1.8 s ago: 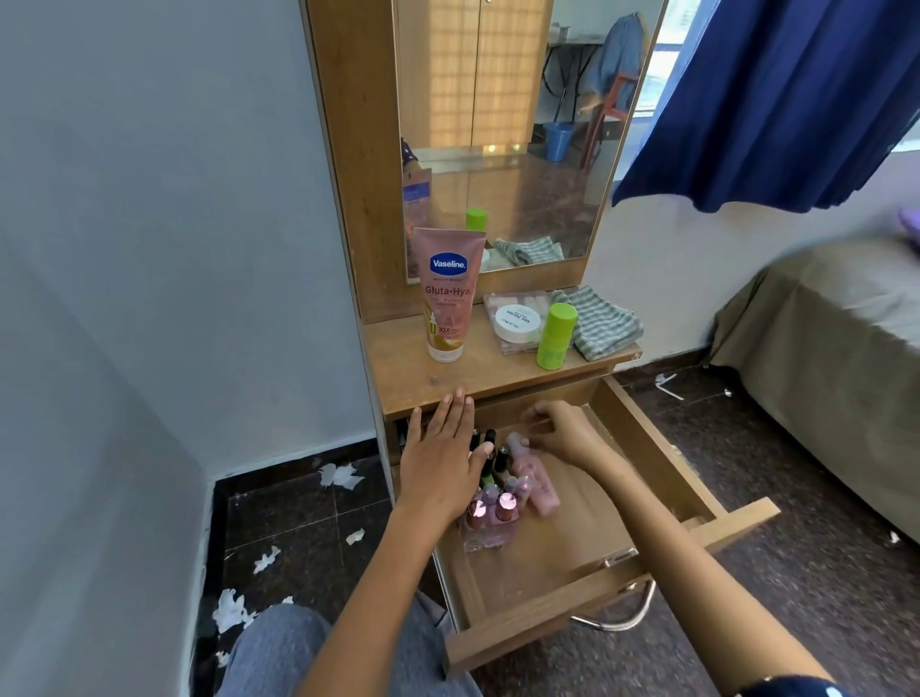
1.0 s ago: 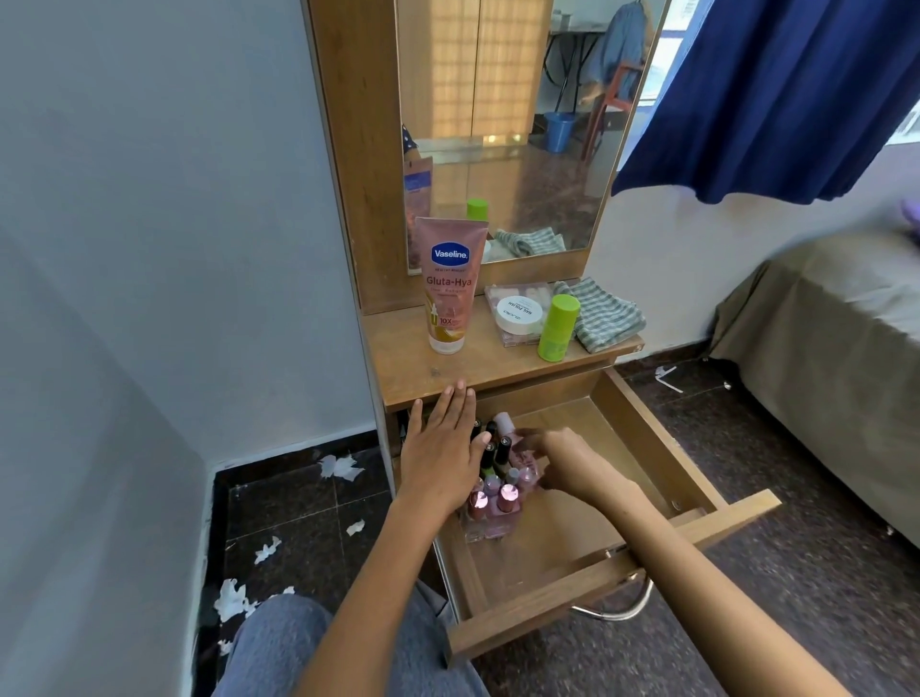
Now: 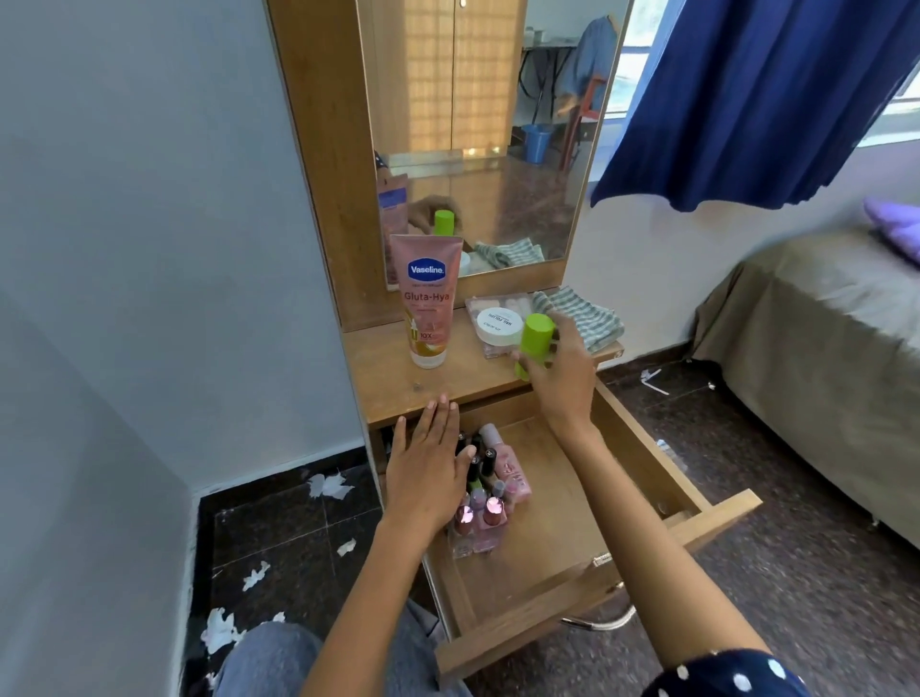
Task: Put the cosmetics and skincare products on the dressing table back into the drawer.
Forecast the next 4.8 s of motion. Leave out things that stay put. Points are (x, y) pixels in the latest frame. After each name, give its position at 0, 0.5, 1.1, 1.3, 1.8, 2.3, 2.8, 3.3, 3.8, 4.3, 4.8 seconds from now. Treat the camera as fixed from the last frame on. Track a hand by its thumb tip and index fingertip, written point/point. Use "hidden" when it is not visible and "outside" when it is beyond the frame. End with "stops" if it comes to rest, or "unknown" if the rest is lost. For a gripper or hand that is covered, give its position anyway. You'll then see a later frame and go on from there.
lime green bottle: (535, 345) (547, 493) (526, 500) stops
round white jar: (499, 326) (499, 326) (499, 326) (499, 326) (496, 325) (476, 357) (464, 370) (464, 370) (464, 370) (452, 377) (448, 376)
flat clear plastic box: (502, 322) (502, 322) (502, 322) (502, 322) (502, 322) (502, 322) (502, 322) (499, 317) (494, 317) (488, 327) (499, 348)
left hand: (466, 435)/(450, 392) (467, 436)/(451, 392) (468, 435)/(450, 392) (468, 435)/(451, 392) (467, 434)/(451, 391) (467, 435)/(450, 391) (468, 436)/(452, 390) (467, 435)/(450, 389) (477, 430)/(455, 377) (475, 425)/(452, 373) (468, 425)/(447, 376)
right hand: (513, 353)/(545, 317) (541, 526)/(554, 477) (521, 526)/(534, 478) (538, 539)/(536, 471) (494, 360)/(505, 328) (468, 378)/(491, 363) (500, 347)/(516, 337) (474, 339)/(521, 317) (465, 342)/(516, 316) (459, 347)/(514, 324) (478, 380)/(526, 345)

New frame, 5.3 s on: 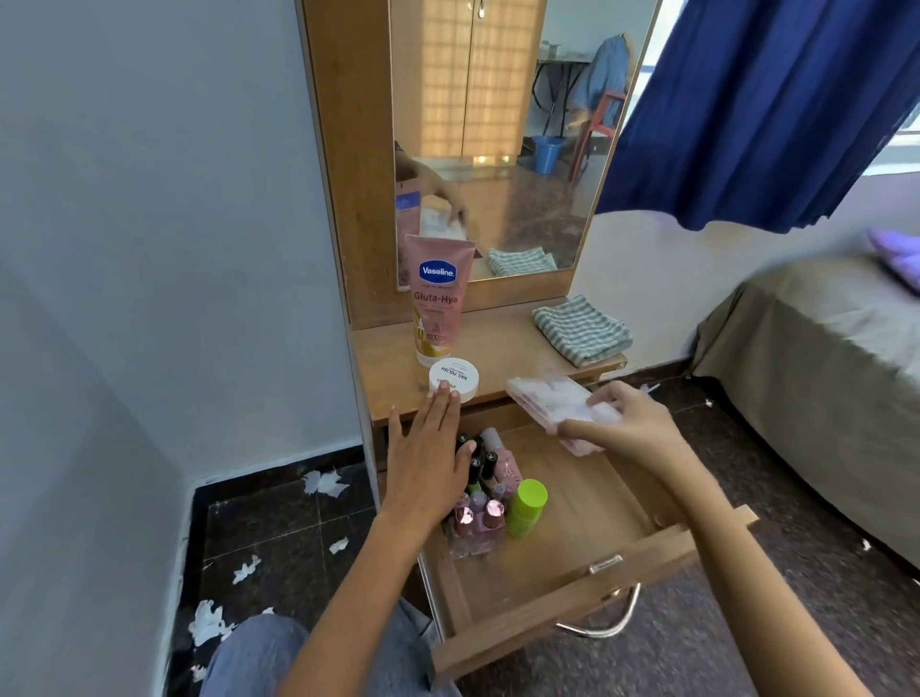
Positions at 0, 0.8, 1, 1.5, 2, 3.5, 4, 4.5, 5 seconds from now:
round white jar: (453, 378) (453, 378) (453, 378) (452, 380) (453, 380) hidden (572, 433) stops
flat clear plastic box: (563, 411) (557, 447) (570, 451) (557, 451) (584, 455) stops
pink Vaseline tube: (437, 302) (437, 302) (437, 302) (437, 302) (437, 302) (437, 302) (444, 303) (490, 332) (522, 391)
left hand: (470, 431)/(452, 379) (469, 431)/(452, 379) (469, 431)/(453, 378) (450, 447)/(432, 401) (444, 431)/(434, 388) (453, 399)/(442, 366) (433, 285)/(435, 245) (500, 307)/(503, 292) (480, 411)/(502, 336)
right hand: (554, 431)/(584, 411) (548, 479)/(560, 438) (549, 477)/(534, 447) (535, 428)/(538, 424) (442, 396)/(455, 376) (507, 427)/(517, 423) (494, 379)/(496, 377) (498, 340)/(505, 329) (528, 429)/(552, 391)

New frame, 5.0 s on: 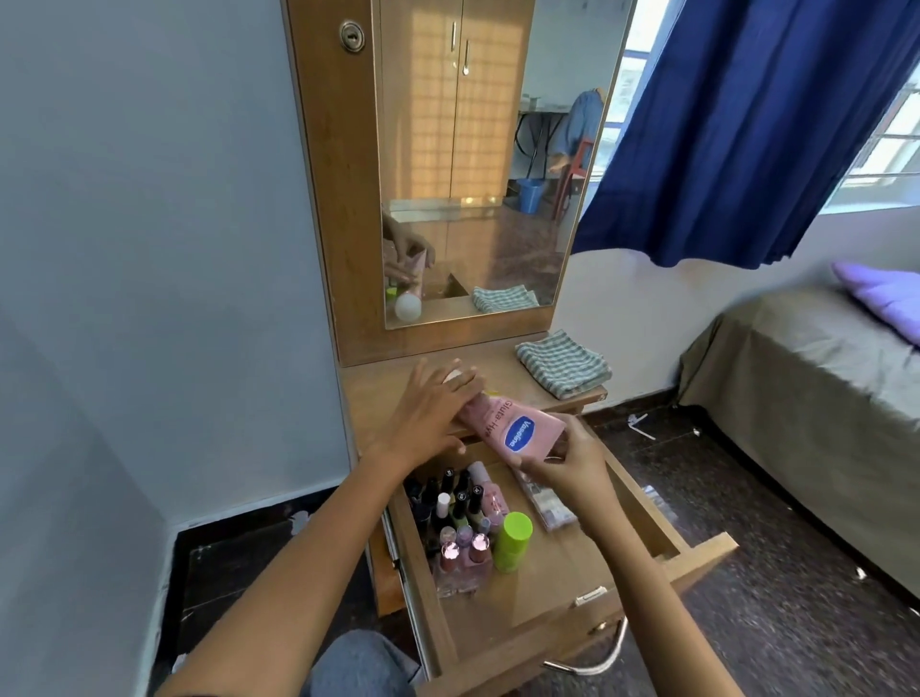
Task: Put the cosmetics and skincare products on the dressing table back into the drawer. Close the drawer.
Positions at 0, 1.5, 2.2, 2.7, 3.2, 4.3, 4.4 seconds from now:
pink Vaseline tube: (506, 424) (547, 500) (533, 521) (526, 533) stops
wooden drawer: (536, 558) (536, 558) (536, 558) (536, 558) (536, 558) (523, 534) (514, 517)
left hand: (465, 444)/(485, 371) (462, 461)/(440, 416) (460, 462)/(440, 414) (460, 464)/(440, 416) (466, 461)/(445, 417) (505, 673)/(509, 605) (497, 646)/(501, 582)
right hand: (512, 460)/(534, 423) (532, 510)/(559, 488) (540, 525)/(547, 494) (550, 504)/(558, 493) (552, 487)/(547, 466) (541, 648)/(551, 587) (532, 623)/(541, 565)

